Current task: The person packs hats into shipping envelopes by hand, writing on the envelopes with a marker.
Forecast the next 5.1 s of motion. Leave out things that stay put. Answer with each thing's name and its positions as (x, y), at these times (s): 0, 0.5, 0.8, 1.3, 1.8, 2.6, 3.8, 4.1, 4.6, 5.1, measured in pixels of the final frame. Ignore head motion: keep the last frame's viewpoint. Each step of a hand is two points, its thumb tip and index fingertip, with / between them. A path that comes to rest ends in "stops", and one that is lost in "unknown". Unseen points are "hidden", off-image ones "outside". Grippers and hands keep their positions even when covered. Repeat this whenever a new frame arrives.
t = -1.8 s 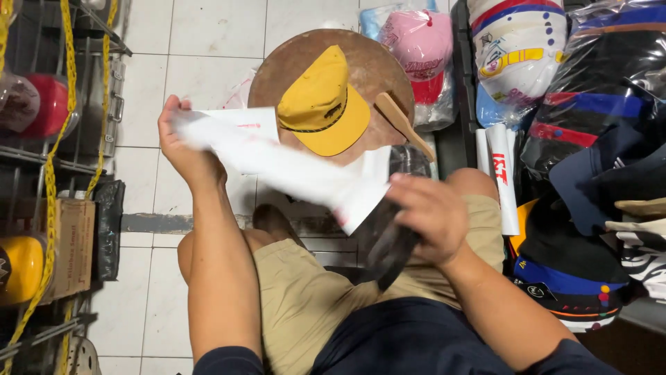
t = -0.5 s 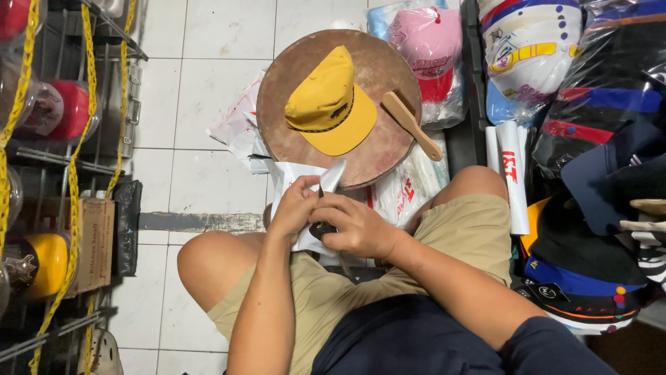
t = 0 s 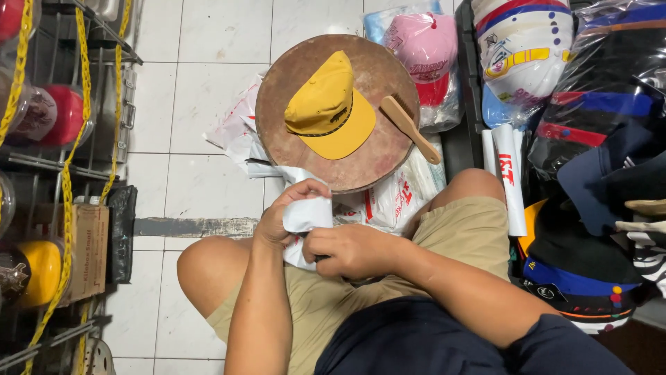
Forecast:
yellow cap: (329, 106) (329, 106) (329, 106) (327, 108) (326, 117) (496, 167) (375, 179) (389, 156) (393, 137) (397, 202)
white J&T shipping envelope: (305, 214) (278, 193) (286, 198) (307, 203) (315, 192) (243, 66) (300, 90) (314, 111) (305, 128) (306, 131)
wooden brush: (408, 127) (396, 123) (395, 81) (392, 94) stops
left hand: (312, 202)/(325, 190) (264, 193)/(260, 188) (275, 182)/(262, 185) (307, 182)/(294, 187) (318, 186)/(307, 187) (360, 110)/(350, 110) (359, 143)/(357, 139) (328, 195)/(320, 170) (330, 210)/(327, 201) (336, 200)/(335, 183)
right hand: (314, 262)/(332, 265) (401, 159)/(429, 123) (416, 115)/(414, 97) (347, 128)/(380, 114) (346, 139)/(382, 126) (504, 179)/(501, 159) (400, 169)/(390, 161) (409, 162)/(394, 155) (414, 149)/(397, 142) (429, 188)/(423, 173)

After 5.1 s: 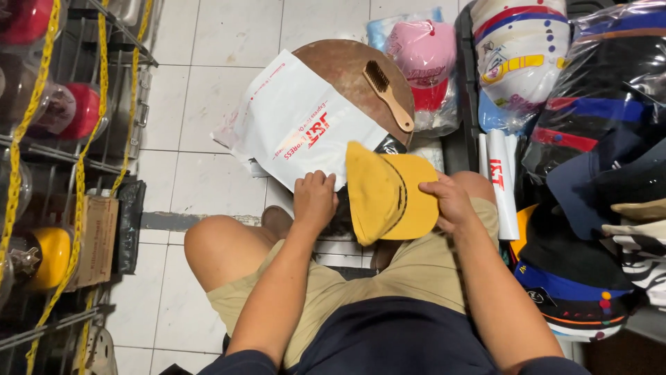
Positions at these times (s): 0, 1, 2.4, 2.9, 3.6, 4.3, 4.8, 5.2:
yellow cap: (389, 195) (395, 204) (363, 196) (366, 185) (390, 171) hidden hidden hidden
white J&T shipping envelope: (307, 125) (315, 127) (302, 131) (312, 121) (329, 139) (325, 121) (332, 134) (342, 141)
left hand: (333, 193)/(332, 176) (337, 182)/(340, 178) (336, 186)/(344, 179) (312, 198)/(296, 177) (354, 213)/(352, 213) (405, 176)/(419, 162) (338, 207)/(314, 198) (329, 219)/(320, 203)
right hand: (424, 185)/(418, 171) (426, 188)/(423, 176) (376, 185)/(377, 177) (390, 169)/(392, 168) (383, 173)/(388, 171) (374, 169)/(377, 155) (361, 179)/(362, 172) (343, 173)/(345, 171)

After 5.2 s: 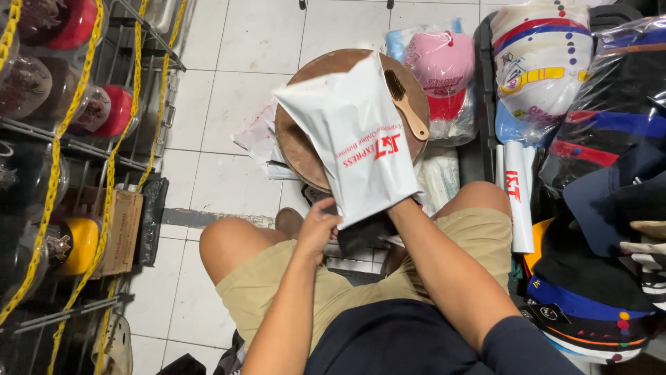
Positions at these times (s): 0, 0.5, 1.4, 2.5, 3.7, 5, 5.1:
white J&T shipping envelope: (354, 144) (335, 134) (335, 133) (333, 131) (342, 122) stops
left hand: (340, 219)/(330, 203) (292, 160)/(278, 159) (324, 169)/(320, 150) (333, 176)/(314, 140) (314, 181)/(298, 181) (314, 192)/(311, 188) (316, 193)/(311, 188)
right hand: (354, 174)/(356, 173) (415, 160)/(416, 169) (373, 146)/(369, 134) (346, 185)/(353, 146) (403, 163)/(413, 160) (318, 202)/(320, 195) (317, 202)/(319, 195)

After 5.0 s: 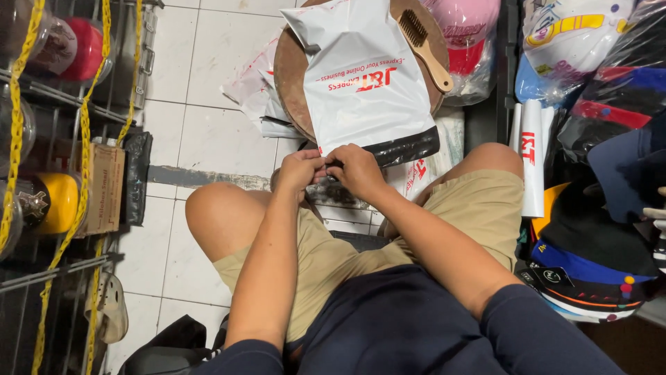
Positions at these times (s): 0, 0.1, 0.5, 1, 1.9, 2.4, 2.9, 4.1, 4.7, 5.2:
white J&T shipping envelope: (362, 83) (362, 85) (370, 84) (410, 84) (388, 99) (394, 99) (395, 101) (363, 99) (355, 94) (358, 87)
clear adhesive backing strip: hidden hidden (337, 166) (627, 55) hidden hidden hidden hidden hidden hidden
left hand: (323, 160)/(318, 156) (324, 161)/(319, 155) (325, 162)/(314, 151) (316, 158)/(309, 151) (350, 130)/(353, 83) (361, 176)/(372, 155) (363, 166)/(363, 162) (312, 170)/(319, 161) (304, 143)/(302, 152) (355, 156)/(350, 123)
right hand: (329, 172)/(330, 164) (328, 173)/(330, 165) (351, 174)/(350, 169) outside (540, 186)/(540, 167) (545, 197)/(544, 186) (543, 193)/(543, 192) (421, 145)/(421, 135) (419, 120)/(417, 130) (367, 142)/(370, 114)

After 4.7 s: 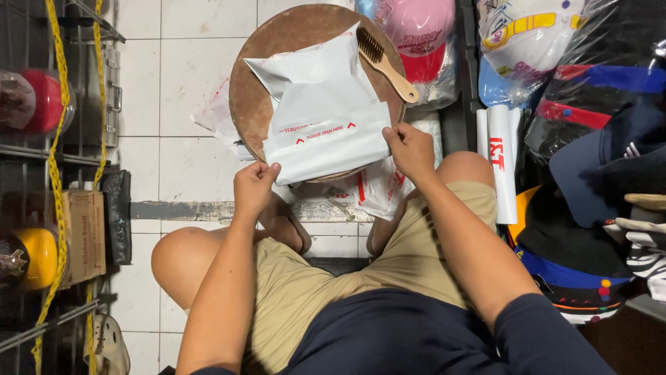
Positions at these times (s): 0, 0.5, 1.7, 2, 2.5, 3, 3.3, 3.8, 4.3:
white J&T shipping envelope: (323, 109) (322, 104) (320, 86) stops
rolled bundle of white envelopes: (498, 161) (498, 161) (498, 161) (498, 161) (490, 143) (503, 145) (502, 151) (543, 94) (547, 88)
left hand: (276, 166)/(275, 176) (327, 176)/(318, 143) (341, 168)/(322, 134) stops
right hand: (388, 131)/(389, 141) (337, 161)/(337, 132) (376, 219)/(374, 200) (457, 155)/(473, 141) (470, 173)/(497, 145) (497, 170)/(513, 142) (490, 168)/(505, 141) (520, 117)/(553, 75) (536, 115)/(564, 78)

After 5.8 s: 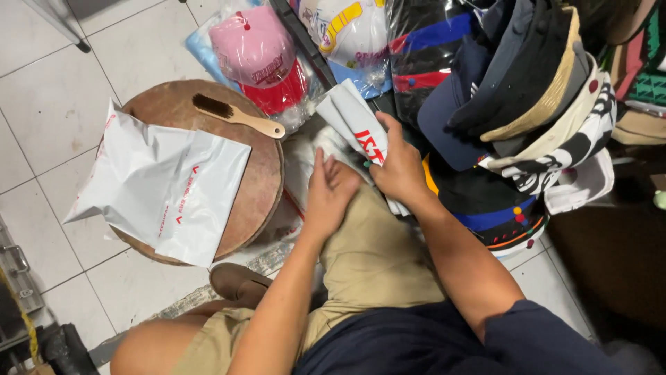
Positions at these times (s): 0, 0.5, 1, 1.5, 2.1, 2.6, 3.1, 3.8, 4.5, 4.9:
rolled bundle of white envelopes: (364, 144) (348, 143) (357, 140) (348, 134) (377, 123) (369, 118) (391, 138) stops
white marker with black cap: hidden hidden hidden (364, 107) (371, 123) (386, 97) (321, 190) (241, 237) (248, 211) (219, 204)
left hand: (351, 180)/(317, 154) (356, 130)/(338, 126) (364, 129)/(345, 126) (364, 126)/(345, 128) (405, 137)/(366, 125) (392, 135)/(340, 114) (312, 203)/(311, 189) (250, 228)/(231, 220) (247, 233)/(255, 222) (188, 238)/(167, 231)
right hand: (374, 167)/(378, 115) (386, 137)/(384, 135) (395, 137)/(394, 135) (371, 126)/(378, 127) (367, 143)/(373, 137) (382, 143)/(396, 120) (329, 180)/(325, 174) (271, 218)/(269, 208) (245, 220)/(245, 224) (210, 199)/(214, 207)

